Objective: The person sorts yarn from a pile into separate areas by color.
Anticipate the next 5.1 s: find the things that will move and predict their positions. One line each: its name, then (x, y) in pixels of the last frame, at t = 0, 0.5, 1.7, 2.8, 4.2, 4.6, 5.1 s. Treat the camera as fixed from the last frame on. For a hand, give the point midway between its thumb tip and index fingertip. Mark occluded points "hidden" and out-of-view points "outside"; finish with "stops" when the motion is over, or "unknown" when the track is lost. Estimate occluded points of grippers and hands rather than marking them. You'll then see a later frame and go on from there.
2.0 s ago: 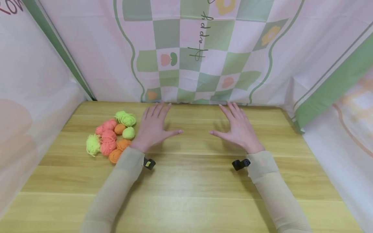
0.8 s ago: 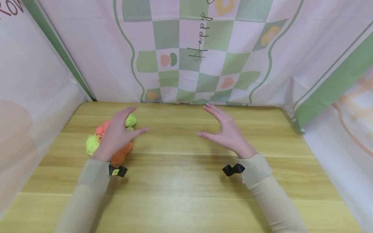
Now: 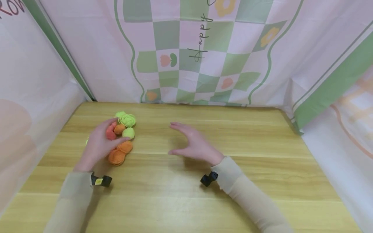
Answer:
orange yarn skein: (121, 153) (121, 153) (121, 160) (149, 146) (202, 144) (212, 145) (228, 142)
right hand: (177, 139) (153, 149) (133, 159) (160, 146) (213, 145) (223, 146) (240, 143)

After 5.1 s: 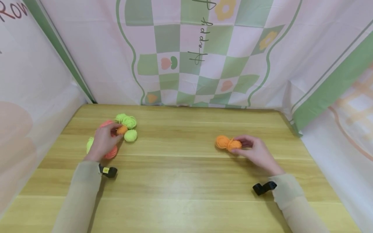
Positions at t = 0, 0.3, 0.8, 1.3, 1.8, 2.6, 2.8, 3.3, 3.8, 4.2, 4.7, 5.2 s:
orange yarn skein: (228, 144) (237, 143) (247, 139) (246, 132) (242, 129) stops
small orange yarn ball: (122, 130) (122, 130) (122, 129) (121, 127) (122, 121) (137, 116) (141, 116) (157, 115) (177, 122) (190, 127) (206, 135) (218, 140)
left hand: (130, 130) (130, 130) (129, 130) (128, 126) (130, 121) (144, 117) (149, 116) (165, 116) (185, 123) (198, 129) (215, 137) (227, 142)
right hand: (240, 145) (249, 145) (259, 141) (258, 133) (253, 129) stops

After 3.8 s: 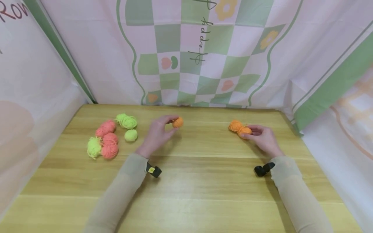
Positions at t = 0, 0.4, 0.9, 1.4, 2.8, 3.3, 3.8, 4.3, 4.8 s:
small orange yarn ball: (178, 122) (190, 127) (206, 135) (219, 140) (231, 130) (231, 135) stops
left hand: (186, 123) (198, 129) (215, 137) (227, 141) (240, 130) (240, 133) (241, 135) (240, 132) (238, 127)

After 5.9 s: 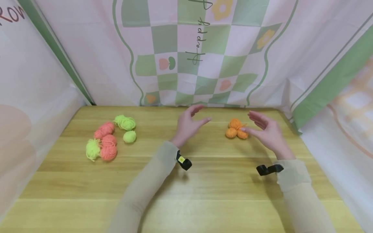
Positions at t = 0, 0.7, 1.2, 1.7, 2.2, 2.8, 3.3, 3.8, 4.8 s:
left hand: (215, 111) (184, 110) (169, 115) (149, 120) (120, 124) (101, 133) (103, 142) stops
right hand: (254, 120) (235, 129) (222, 135) (210, 139) (197, 140) (183, 139) (163, 142) (144, 142) (135, 141)

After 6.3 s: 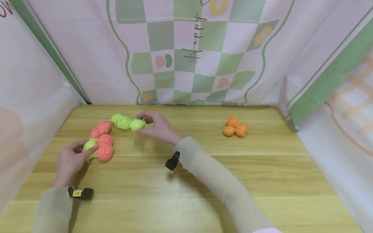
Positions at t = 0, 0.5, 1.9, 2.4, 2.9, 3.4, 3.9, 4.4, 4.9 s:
small lime green yarn ball: (138, 124) (151, 115) (193, 105) (198, 112) (200, 121) (199, 124) stops
loose lime green yarn bundle: (90, 148) (90, 148) (90, 148) (90, 148) (89, 147) (89, 147) (87, 143) (83, 137) (82, 132)
left hand: (101, 143) (101, 145) (100, 145) (100, 145) (100, 145) (100, 144) (95, 140) (91, 134) (89, 128)
right hand: (144, 125) (158, 116) (200, 104) (205, 111) (207, 121) (207, 124) stops

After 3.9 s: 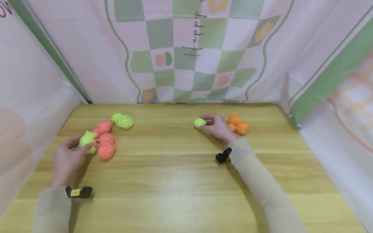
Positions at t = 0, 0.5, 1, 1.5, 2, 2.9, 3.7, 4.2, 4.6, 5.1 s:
loose lime green yarn bundle: (88, 142) (84, 137) (82, 131) (87, 126) (99, 122) (123, 117) (146, 116) (154, 117) (160, 115) (169, 115)
left hand: (96, 139) (92, 133) (90, 128) (96, 123) (107, 119) (131, 114) (154, 114) (161, 115) (168, 113) (178, 113)

